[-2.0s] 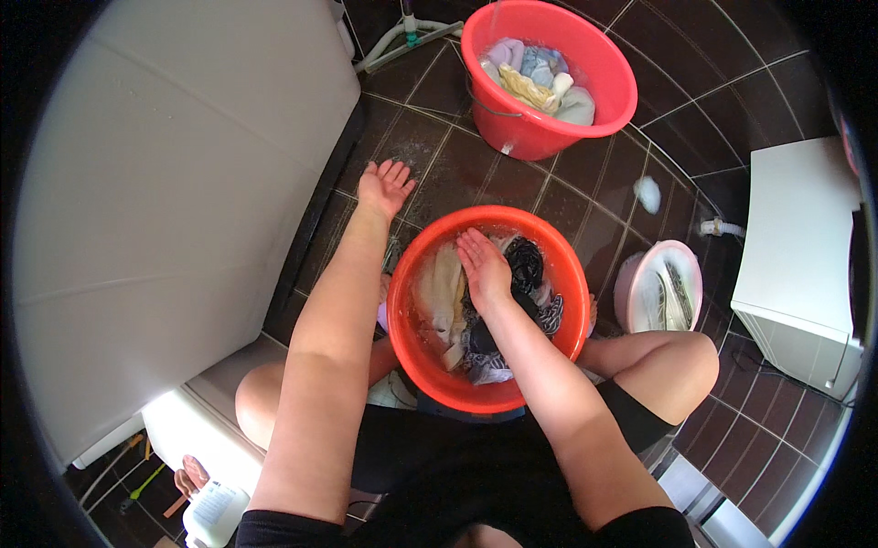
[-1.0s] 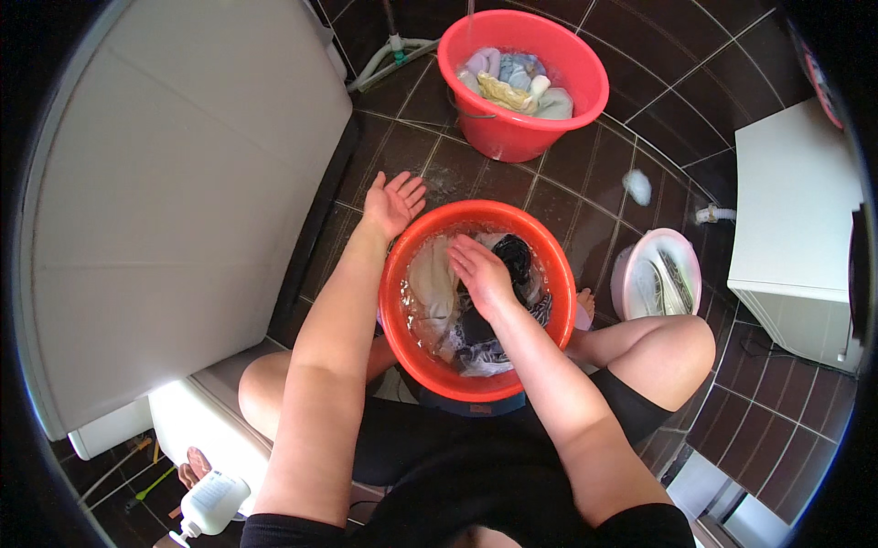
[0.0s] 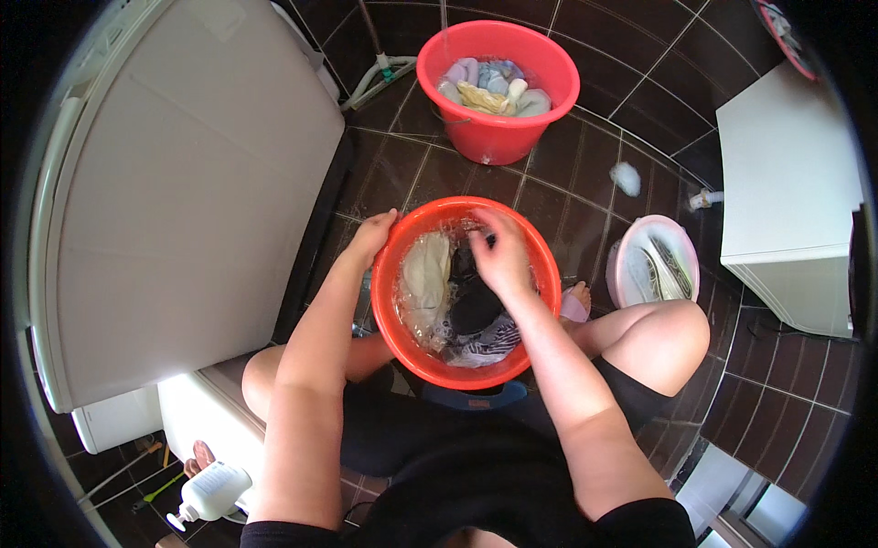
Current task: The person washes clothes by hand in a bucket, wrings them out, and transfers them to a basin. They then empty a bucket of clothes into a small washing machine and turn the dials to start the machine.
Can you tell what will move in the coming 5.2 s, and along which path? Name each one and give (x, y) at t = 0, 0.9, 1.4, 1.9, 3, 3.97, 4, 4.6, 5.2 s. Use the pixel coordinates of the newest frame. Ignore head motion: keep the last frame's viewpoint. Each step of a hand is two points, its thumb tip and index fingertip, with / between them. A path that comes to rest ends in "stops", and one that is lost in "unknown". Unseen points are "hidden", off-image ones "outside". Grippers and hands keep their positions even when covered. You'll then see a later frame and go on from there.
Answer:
orange wash basin: (466, 293) (518, 252) (533, 244) (532, 257) (535, 268) stops
left hand: (396, 209)/(406, 217) (432, 236)/(437, 239) (476, 179)/(462, 170) (515, 188)/(512, 174) unknown
right hand: (480, 233)/(484, 212) (561, 194)/(570, 186) (560, 185)/(565, 176) (563, 195)/(565, 183) unknown

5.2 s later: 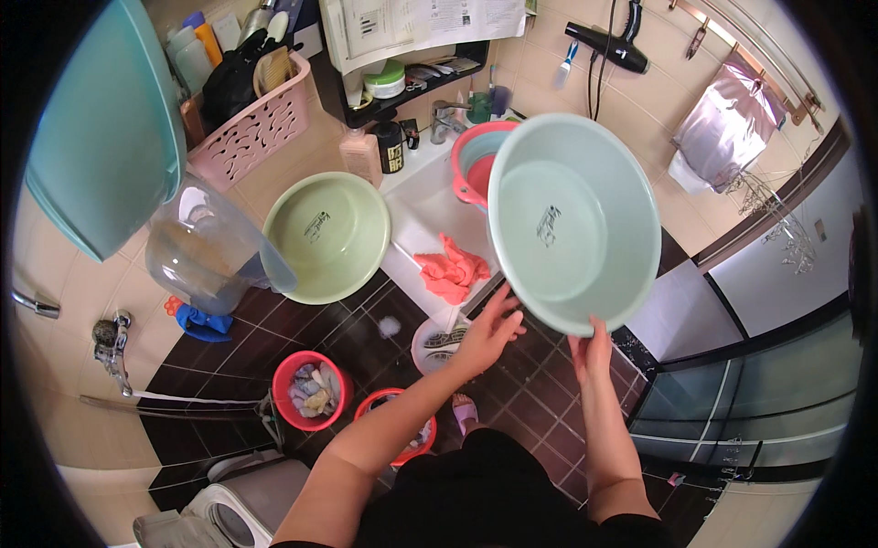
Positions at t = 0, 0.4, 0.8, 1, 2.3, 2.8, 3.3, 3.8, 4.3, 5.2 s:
pink plastic bucket: (311, 390) (311, 390) (311, 390) (311, 390) (311, 390) (311, 390) (311, 390) (311, 390) (313, 390) (306, 420)
large pale blue basin: (573, 225) (547, 136) (530, 145) (532, 144) (500, 162) stops
bundle of light-colored clothes: (314, 390) (314, 390) (314, 390) (314, 390) (314, 390) (314, 390) (314, 390) (314, 390) (314, 390) (312, 425)
left hand: (517, 316)/(509, 286) (528, 240)/(513, 215) (507, 218)/(496, 223) (512, 213)/(502, 217) (305, 486)/(305, 477) (222, 486)/(221, 472) (164, 428)/(164, 414) (269, 427)/(273, 424) (296, 418)/(290, 419) (298, 455)/(296, 455)
right hand: (594, 313)/(590, 306) (564, 193)/(561, 195) (551, 189)/(553, 190) (559, 189)/(553, 193) (310, 444)/(311, 438) (191, 447)/(190, 437) (108, 372)/(94, 358) (273, 397)/(273, 382) (349, 410)/(357, 408) (341, 418)/(342, 413)

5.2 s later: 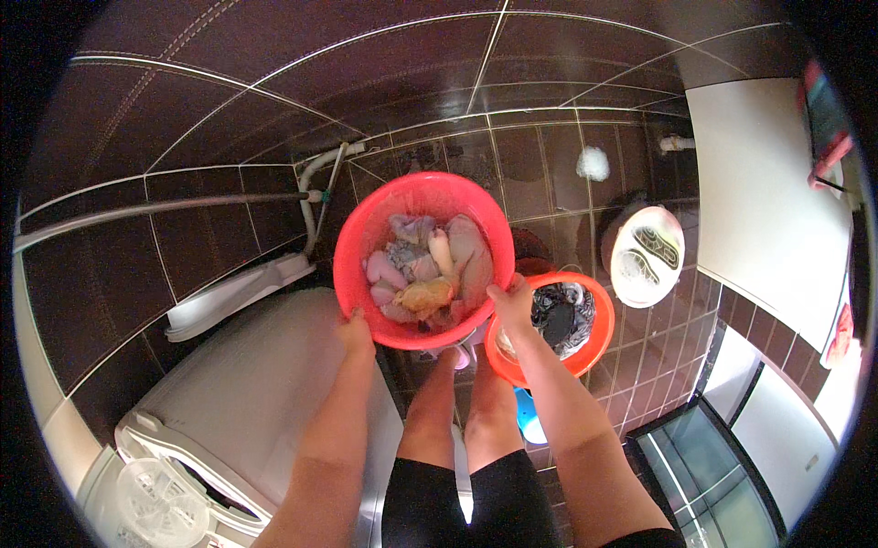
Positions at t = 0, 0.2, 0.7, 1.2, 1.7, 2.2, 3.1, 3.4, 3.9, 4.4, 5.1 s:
pink plastic bucket: (424, 260) (420, 285) (402, 377) outside outside outside outside outside outside (170, 546) (152, 540)
bundle of light-colored clothes: (428, 271) (426, 291) (413, 357) (362, 541) (325, 541) (279, 524) (247, 501) (218, 484) hidden hidden hidden
left hand: (362, 303)/(357, 300) (357, 335)/(351, 330) (335, 452)/(329, 437) outside outside outside outside outside (283, 547)/outside (278, 533)/(287, 547) (270, 547)/(279, 542)
right hand: (494, 287)/(499, 277) (493, 314)/(496, 300) (531, 399)/(542, 381) outside unknown

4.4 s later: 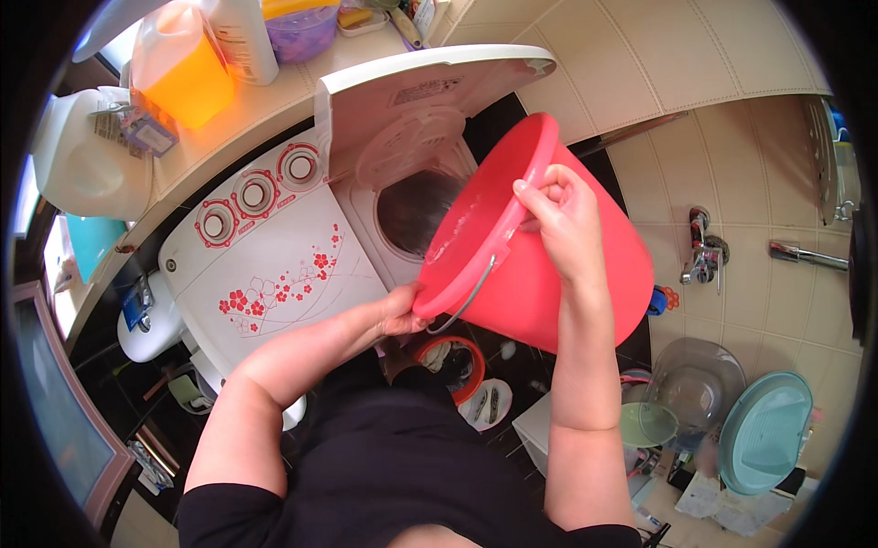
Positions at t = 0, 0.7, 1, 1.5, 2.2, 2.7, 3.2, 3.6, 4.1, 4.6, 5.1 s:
pink plastic bucket: (528, 240) (555, 246) (568, 289) (514, 300) (501, 292) stops
white washing machine lid: (423, 96) (423, 96) (423, 96) (423, 96) (423, 96) (423, 96) (422, 81) (447, 187) (420, 212) stops
left hand: (427, 282)/(442, 296) (461, 288)/(480, 295) (494, 314)/(488, 305) (479, 301)/(475, 284) (476, 310)/(474, 296) (613, 298)/(619, 278) (542, 150)/(560, 102) (448, 270)/(456, 250) (304, 224)/(284, 208) (261, 204)/(262, 179) (303, 215)/(319, 179)
right hand: (521, 184)/(532, 193) (596, 256)/(608, 254) (610, 351)/(618, 349) (507, 347)/(510, 349) (480, 319)/(475, 318) (704, 302)/(698, 276) (636, 237)/(625, 217) (508, 264)/(466, 255) (413, 306)/(425, 291) (348, 326)/(351, 283) (352, 320)/(356, 287)

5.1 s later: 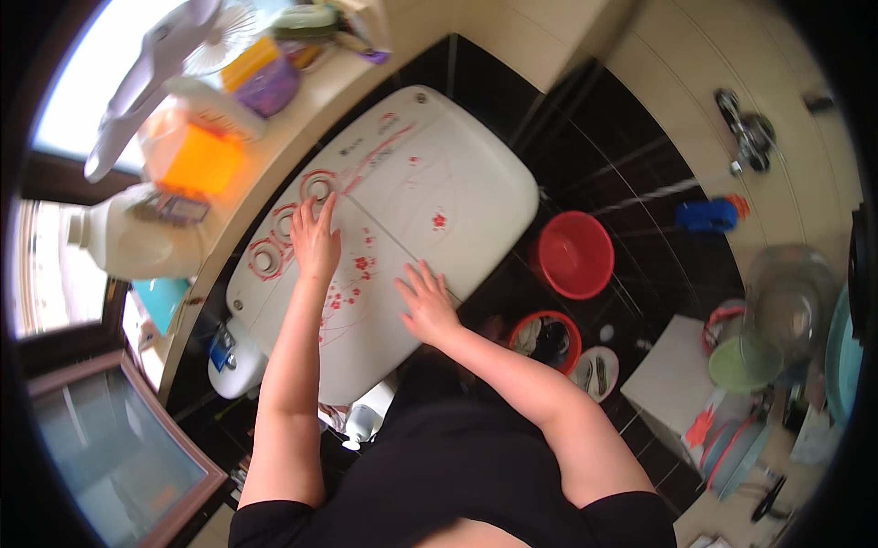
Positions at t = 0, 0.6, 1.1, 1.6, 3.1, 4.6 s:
wet black garment: (551, 340) (551, 340) (551, 340) (551, 340) (551, 340) (515, 369)
wet beige garment: (528, 338) (528, 338) (528, 338) (528, 338) (515, 372) (522, 393)
left hand: (334, 231)/(333, 196) (540, 309)/(559, 287) (533, 357)/(542, 340) (519, 356)/(533, 340) (509, 371)/(510, 358) (504, 353)/(495, 347)
right hand: (406, 313)/(400, 281) (528, 347)/(540, 328) (549, 382)/(557, 371) (544, 361)/(549, 340) (514, 367)/(515, 359) (519, 365)/(518, 361)

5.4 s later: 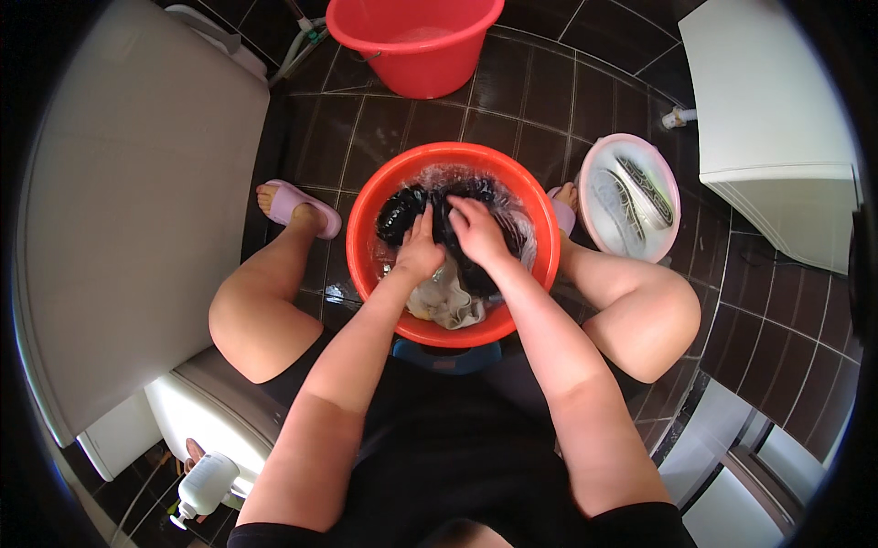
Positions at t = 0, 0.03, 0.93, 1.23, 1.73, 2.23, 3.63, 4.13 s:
wet black garment: (442, 222) (438, 222) (427, 244) (443, 217) (453, 191) (443, 215) (422, 217) (423, 231)
left hand: (434, 245)/(419, 206) (437, 247)/(423, 207) (424, 265)/(415, 264) (398, 216)/(397, 199) (460, 232)/(440, 188) (432, 232)/(419, 206) (401, 205)/(396, 199) (418, 240)/(401, 230)
right hand: (451, 216)/(453, 197) (447, 225)/(448, 204) (445, 236)/(450, 238) (469, 188)/(468, 217) (482, 183)/(465, 184) (460, 223)/(468, 190) (447, 195)/(457, 191) (446, 238)/(433, 218)

